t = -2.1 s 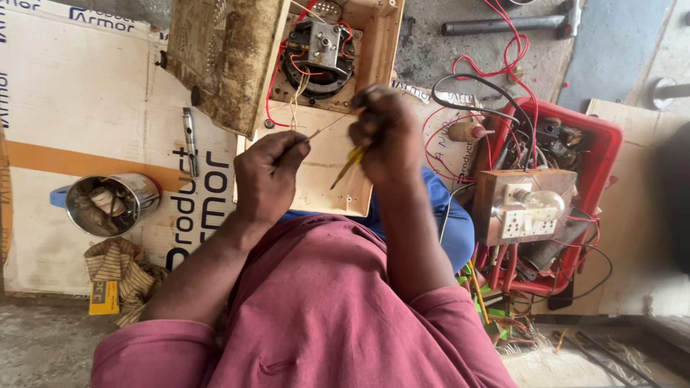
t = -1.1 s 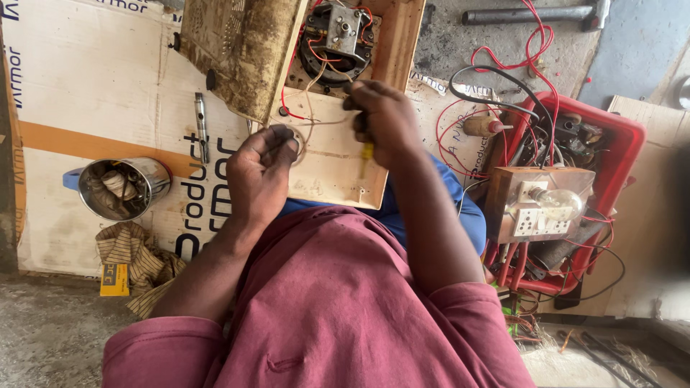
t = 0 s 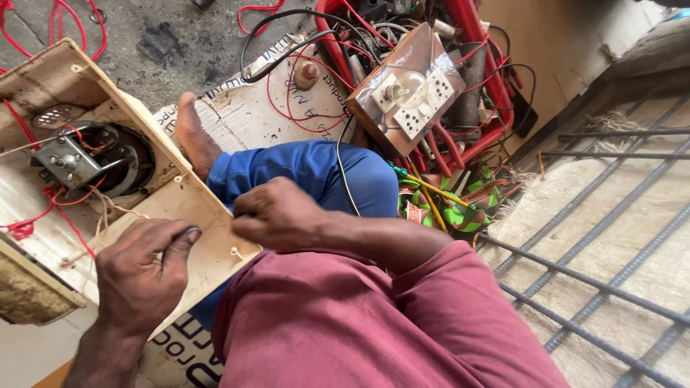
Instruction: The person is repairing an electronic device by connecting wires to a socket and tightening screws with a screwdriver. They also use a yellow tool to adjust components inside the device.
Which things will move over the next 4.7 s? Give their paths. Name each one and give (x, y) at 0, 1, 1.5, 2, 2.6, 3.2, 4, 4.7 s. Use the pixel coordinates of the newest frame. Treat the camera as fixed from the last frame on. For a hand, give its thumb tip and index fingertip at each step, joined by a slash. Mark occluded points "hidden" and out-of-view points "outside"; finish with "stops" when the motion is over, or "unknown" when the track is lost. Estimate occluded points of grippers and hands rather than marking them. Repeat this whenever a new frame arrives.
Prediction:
yellow screwdriver: hidden (301, 207) (269, 195) stops
long cream wire: (124, 211) (77, 193) (112, 196) (138, 199) (153, 199) (153, 193) (138, 195) (119, 197)
left hand: (187, 233)/(184, 225) (154, 193)/(156, 193) (147, 198)/(150, 196) (179, 238)/(184, 236) (188, 234)/(196, 236) (174, 232)/(178, 239) (171, 230)/(176, 227) (195, 202)/(197, 198)
right hand: (243, 224)/(242, 221) (270, 200)/(265, 189) (366, 158)/(363, 152) (431, 147)/(421, 144) (422, 125)/(414, 126) (478, 157)/(482, 156) (618, 184)/(613, 185) (396, 136)/(403, 100)

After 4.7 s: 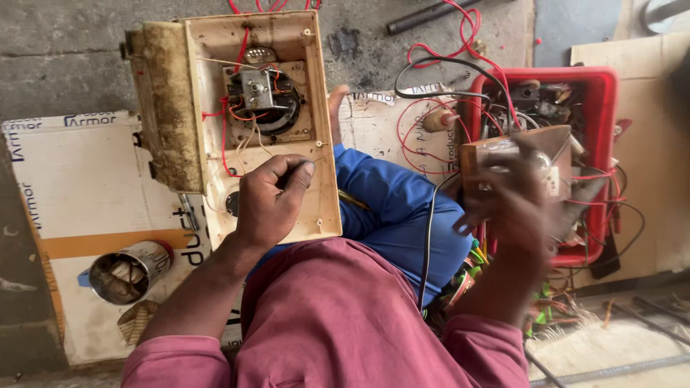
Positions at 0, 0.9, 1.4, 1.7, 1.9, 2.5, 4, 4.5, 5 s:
flat metal blade: (525, 156) (312, 141) (501, 116) (357, 147) (313, 131) (351, 130) (316, 147) (413, 112) (322, 125)
long cream wire: (262, 142) (252, 150) (220, 145) (244, 142) (250, 139) (231, 137) (235, 138) (227, 135) (241, 141)
left hand: (311, 168)/(311, 167) (316, 170)/(318, 166) (283, 167)/(281, 164) (312, 160)/(307, 163) (316, 163)/(310, 166) (291, 146)/(288, 159) (310, 159)/(312, 160) (297, 153)/(300, 154) (313, 160)/(316, 161)
right hand: (491, 179)/(506, 151) (319, 164)/(318, 136) (452, 126)/(453, 115) (355, 153)/(350, 140) (324, 153)/(321, 133) (354, 165)/(350, 121) (335, 169)/(320, 155) (403, 124)/(402, 110) (334, 148)/(330, 128)

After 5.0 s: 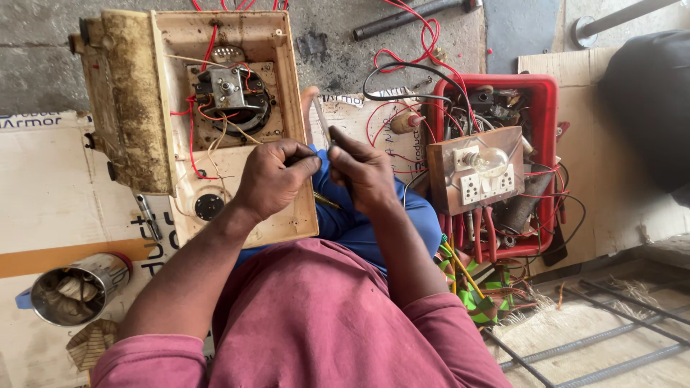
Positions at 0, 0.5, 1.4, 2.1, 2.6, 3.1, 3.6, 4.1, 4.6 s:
flat metal blade: (325, 127) (328, 131) (336, 139) (349, 141) (462, 118) (307, 121) (463, 95) (327, 133) (472, 128)
long cream wire: (244, 133) (241, 135) (243, 137) (242, 132) (222, 124) (227, 124) (245, 125) (256, 129) (252, 130)
left hand: (315, 160)/(317, 161) (310, 153)/(307, 156) (312, 164)/(311, 165) (312, 151)/(309, 152) (292, 145)/(291, 148) (286, 129)/(288, 136) (309, 147)/(304, 148) (325, 161)/(318, 161) (319, 157)/(319, 155)
right hand: (335, 151)/(332, 131) (418, 174)/(404, 158) (351, 161)/(339, 167) (350, 158)/(347, 135) (451, 126)/(443, 132) (317, 130)/(308, 113) (450, 116)/(443, 119) (335, 146)/(326, 138) (464, 143)/(462, 138)

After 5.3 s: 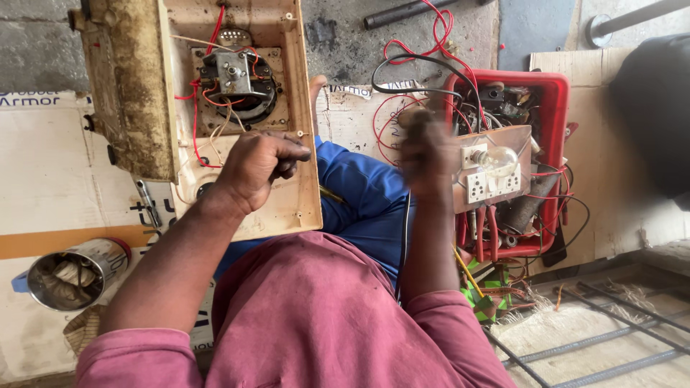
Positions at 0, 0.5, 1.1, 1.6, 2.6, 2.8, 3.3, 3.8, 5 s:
flat metal blade: (428, 111) (327, 145) (320, 126) (455, 78) (486, 91) (407, 124) (413, 123) (542, 245) hidden
long cream wire: (238, 120) (238, 119) (235, 120) (232, 115) (231, 122) (240, 126) (242, 136) (239, 119) (214, 159)
left hand: (303, 146)/(305, 147) (297, 139)/(297, 140) (300, 143)/(298, 141) (294, 143)/(292, 142) (292, 147)/(292, 146) (314, 152)/(315, 150) (314, 160)/(311, 162) (250, 136)/(252, 143) (201, 213)/(195, 204)
right hand: (418, 128)/(420, 130) (348, 179)/(343, 159) (335, 147)/(325, 147) (433, 110)/(433, 95) (455, 115)/(456, 110) (409, 129)/(402, 121) (415, 135)/(416, 136) (549, 244)/(548, 242) (265, 191)/(259, 183)

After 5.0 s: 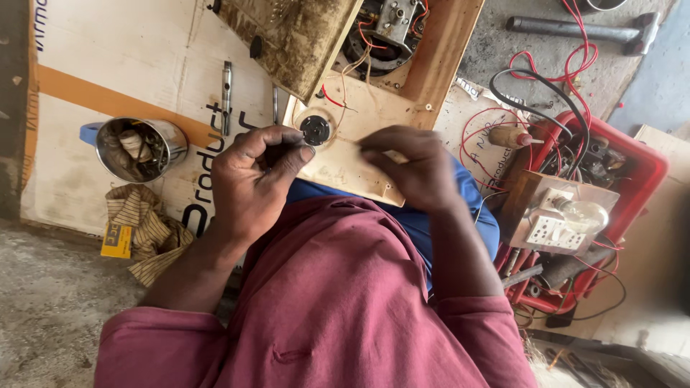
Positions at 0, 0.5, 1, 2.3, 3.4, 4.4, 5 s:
long cream wire: (344, 99) (388, 81) (382, 77) (389, 73) (359, 88) (356, 85) (363, 87)
second cream wire: (344, 73) (344, 73) (354, 86) (336, 88) stops
left hand: (307, 148)/(304, 136) (355, 129)/(340, 97) (372, 149)/(357, 109) (352, 145)/(325, 98) (374, 196)/(354, 156) (364, 190)/(356, 157) (333, 181)/(333, 173)
right hand: (369, 152)/(367, 142) (460, 115)/(464, 108) (440, 118)/(441, 110) (471, 90)/(475, 75) (337, 149)/(324, 137) (338, 140)/(329, 131) (335, 135)/(327, 129)

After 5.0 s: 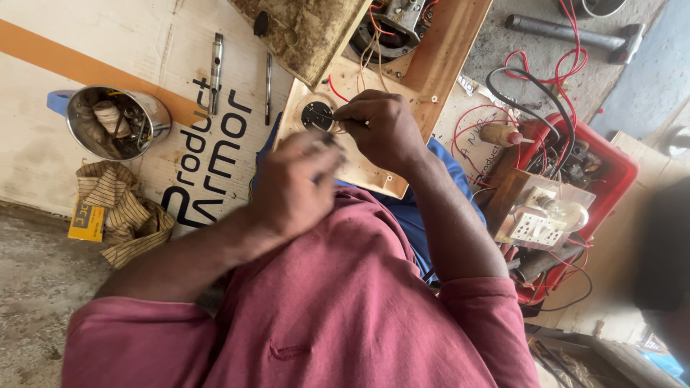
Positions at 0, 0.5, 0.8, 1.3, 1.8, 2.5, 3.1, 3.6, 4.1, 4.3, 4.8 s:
long cream wire: (381, 73) (388, 73) (383, 74) (377, 76) (373, 63) (375, 56) (376, 77) (377, 82) (370, 79) stops
left hand: (340, 169)/(339, 161) (306, 111)/(302, 102) (302, 109)/(296, 104) (293, 109)/(288, 106) (294, 117)/(289, 114) (335, 126)/(330, 123) (323, 112)/(322, 109) (326, 109)/(330, 108) (316, 90)/(315, 85) (312, 88)/(315, 80) (308, 88)/(312, 79)
right hand: (345, 121)/(337, 114) (350, 135)/(341, 107) (361, 127)/(349, 109) (350, 121)/(344, 113) (339, 107)/(334, 93) (337, 98)/(332, 80) (333, 115)/(329, 107) (332, 132)/(332, 123) (340, 122)/(342, 117) (347, 115)/(345, 111) (328, 137)/(330, 130)

